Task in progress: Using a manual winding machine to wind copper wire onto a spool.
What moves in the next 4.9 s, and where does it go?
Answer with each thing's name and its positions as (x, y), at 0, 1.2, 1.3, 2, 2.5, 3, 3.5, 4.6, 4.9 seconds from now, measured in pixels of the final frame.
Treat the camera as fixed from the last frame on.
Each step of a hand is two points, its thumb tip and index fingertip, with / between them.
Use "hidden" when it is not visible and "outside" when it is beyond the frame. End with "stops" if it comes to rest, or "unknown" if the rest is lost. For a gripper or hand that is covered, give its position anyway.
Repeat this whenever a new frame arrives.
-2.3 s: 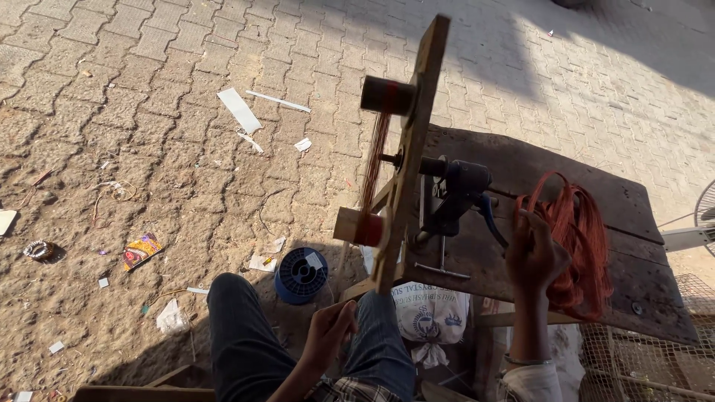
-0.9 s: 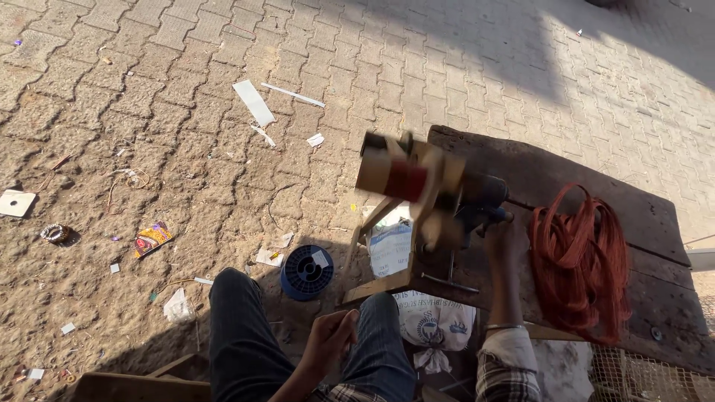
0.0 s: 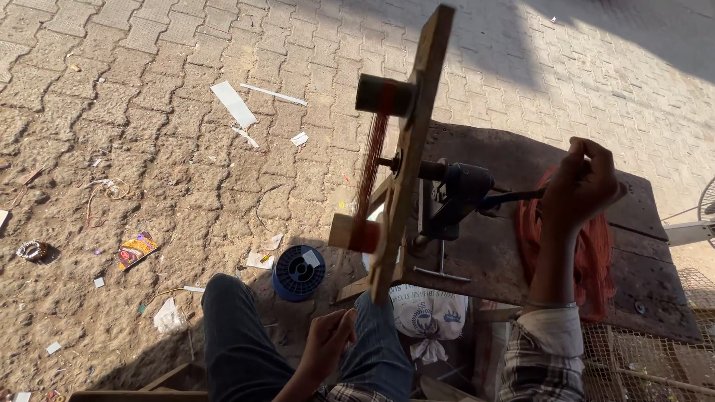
blue metal crank handle: (525, 195) (477, 230) (479, 235) (517, 184) (491, 190) (478, 220) (494, 234) (490, 205) (480, 213)
right hand: (578, 144)/(570, 143) (487, 229)/(484, 231) (494, 232)/(492, 232) (584, 130)/(573, 129) (505, 143)/(500, 146) (484, 222)/(480, 226) (534, 217)/(530, 215) (490, 174)/(489, 175) (479, 216)/(477, 230)

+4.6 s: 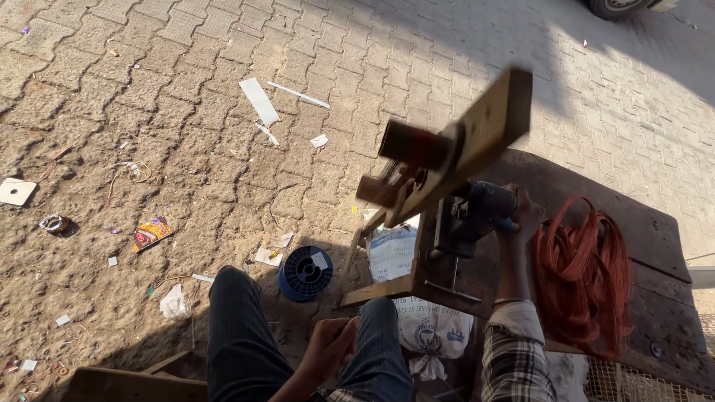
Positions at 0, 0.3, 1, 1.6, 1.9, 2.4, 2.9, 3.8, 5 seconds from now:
blue metal crank handle: (508, 221) (498, 228) (519, 243) (535, 195) (518, 207) (496, 231) (507, 258) (527, 191) (514, 257)
right hand: (511, 190)/(509, 191) (496, 232)/(492, 246) (577, 226)/(565, 231) (592, 144)/(580, 147) (531, 160)/(540, 159) (501, 233)/(501, 237) (541, 253)/(544, 248) (561, 143)/(563, 147) (557, 246)/(562, 239)

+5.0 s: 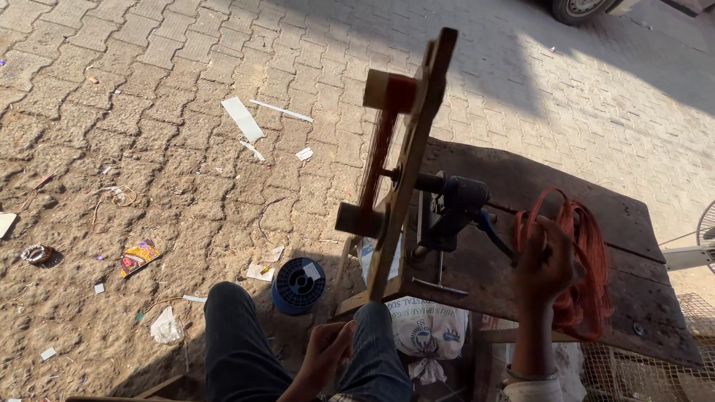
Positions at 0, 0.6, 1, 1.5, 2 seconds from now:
wooden winding arm with two pegs and copper coil: (407, 176) (416, 173) (415, 178) (405, 185) (409, 199)
blue metal crank handle: (499, 240) (513, 186) (496, 209) (479, 231) (501, 239)
right hand: (538, 226)/(542, 219) (551, 121)/(553, 129) (492, 171)/(500, 169) (481, 241)/(480, 248) (540, 215)/(538, 211)

